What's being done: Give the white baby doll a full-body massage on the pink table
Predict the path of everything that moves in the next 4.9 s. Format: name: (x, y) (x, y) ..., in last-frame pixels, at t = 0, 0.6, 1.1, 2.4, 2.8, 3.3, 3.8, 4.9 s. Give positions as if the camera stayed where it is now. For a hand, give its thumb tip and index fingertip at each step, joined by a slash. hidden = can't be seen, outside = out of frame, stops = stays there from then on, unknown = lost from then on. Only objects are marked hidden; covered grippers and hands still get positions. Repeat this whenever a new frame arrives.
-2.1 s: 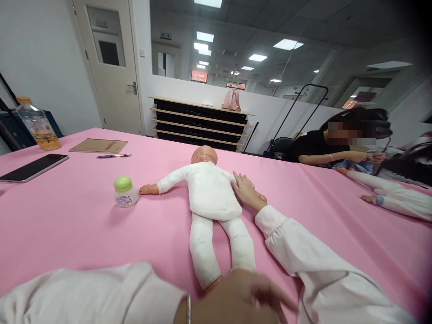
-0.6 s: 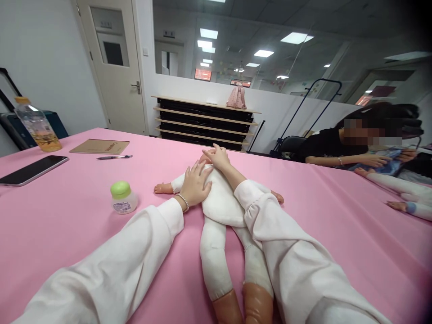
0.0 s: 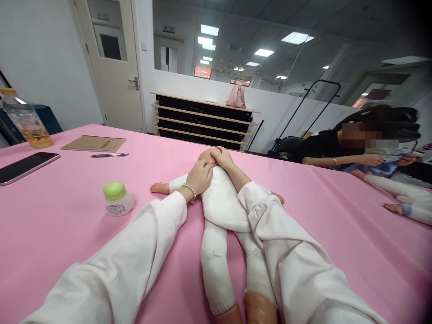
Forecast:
small bottle with green cap: (117, 199) (117, 199) (117, 199) (117, 199) (117, 199) (117, 199) (117, 199) (134, 187)
white baby doll: (223, 205) (223, 206) (223, 204) (221, 211) (222, 212) (221, 212) (220, 211) (225, 215)
left hand: (212, 168)/(214, 165) (210, 173)/(214, 169) (209, 173)/(214, 169) (206, 219)/(198, 197) (207, 222)/(199, 198) (207, 223)/(199, 199) (207, 225)/(200, 200) (132, 197)/(113, 181)

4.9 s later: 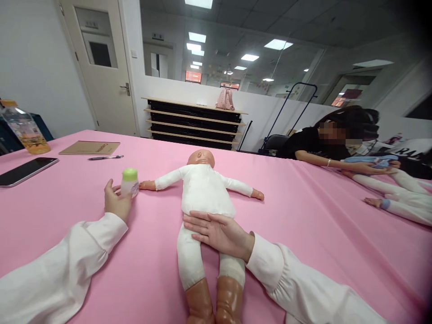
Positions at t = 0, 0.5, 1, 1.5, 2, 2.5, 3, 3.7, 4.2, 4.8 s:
small bottle with green cap: (130, 183) (133, 180) (132, 177) (197, 243) (196, 241) (194, 229) (159, 190) (158, 188) (153, 182) (152, 184)
left hand: (129, 191)/(111, 178) (148, 182)/(123, 166) (144, 178)/(130, 167) (195, 262)/(208, 234) (188, 255)/(207, 231) (185, 239)/(203, 212) (162, 198)/(159, 180) (160, 191)/(158, 170) (163, 185)/(157, 166) (208, 259)/(215, 228)
right hand: (206, 214)/(189, 213) (204, 216)/(190, 218) (203, 214)/(191, 218) (210, 203)/(190, 212) (205, 212)/(192, 214) (206, 209)/(190, 209) (204, 214)/(191, 215) (203, 216)/(192, 216) (203, 214)/(191, 216) (216, 204)/(189, 213)

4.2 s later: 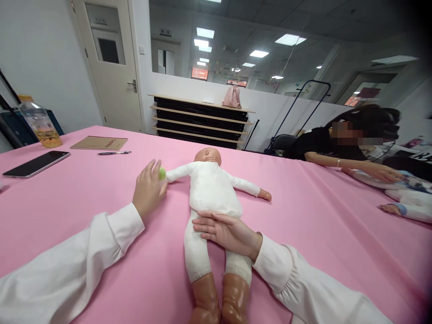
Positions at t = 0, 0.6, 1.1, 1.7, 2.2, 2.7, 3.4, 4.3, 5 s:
left hand: (171, 182)/(165, 163) (216, 257)/(223, 227) (221, 277)/(239, 265) (227, 215)/(241, 212) (209, 197)/(217, 196) (219, 216)/(229, 213) (215, 205)/(216, 203) (213, 208)/(221, 206) (212, 206)/(221, 206)
right hand: (211, 212)/(199, 214) (224, 203)/(197, 211) (232, 192)/(206, 200) (195, 179)/(189, 182) (211, 172)/(204, 172) (206, 181)/(196, 179) (218, 170)/(213, 177) (215, 172)/(211, 179) (209, 177)/(198, 176)

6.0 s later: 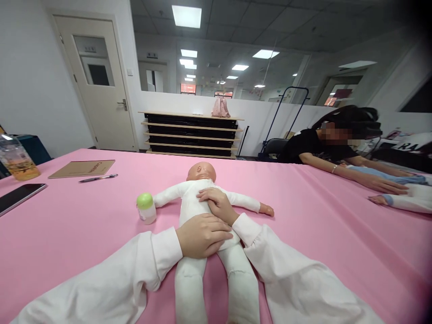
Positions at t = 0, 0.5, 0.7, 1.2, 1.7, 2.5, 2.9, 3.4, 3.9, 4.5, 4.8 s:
left hand: (224, 240)/(233, 237) (224, 242)/(235, 237) (219, 232)/(220, 234) (194, 193)/(195, 181) (185, 191)/(186, 178) (178, 191)/(180, 186) (169, 194)/(166, 177) (175, 195)/(178, 189) (178, 195)/(179, 193) outside/(222, 313) (200, 302)/(218, 286)
right hand: (209, 197)/(199, 200) (204, 198)/(192, 196) (213, 195)/(204, 198) (202, 192)/(201, 179) (227, 197)/(225, 186) (234, 198)/(234, 190) (256, 198)/(257, 190) outside outside/(215, 319) outside/(212, 313) (242, 309)/(217, 284)

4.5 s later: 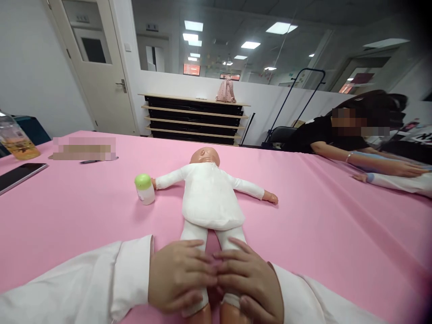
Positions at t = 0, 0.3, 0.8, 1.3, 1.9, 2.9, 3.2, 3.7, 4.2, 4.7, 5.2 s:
left hand: (204, 301)/(222, 288) (203, 278)/(221, 264) (204, 277)/(217, 268) (202, 264)/(212, 264) (200, 257)/(211, 254) (211, 308)/(215, 306) (241, 235)/(238, 236) (215, 203)/(216, 189) (203, 189)/(201, 193) (205, 188)/(203, 192) (209, 178)/(207, 178)
right hand: (236, 310)/(212, 287) (243, 285)/(219, 263) (236, 278)/(215, 257) (236, 275)/(216, 257) (238, 261)/(219, 244) (246, 300)/(221, 283) (193, 189)/(185, 192) (213, 182)/(210, 170) (229, 200)/(226, 203) (213, 197)/(209, 191) (213, 184)/(211, 176)

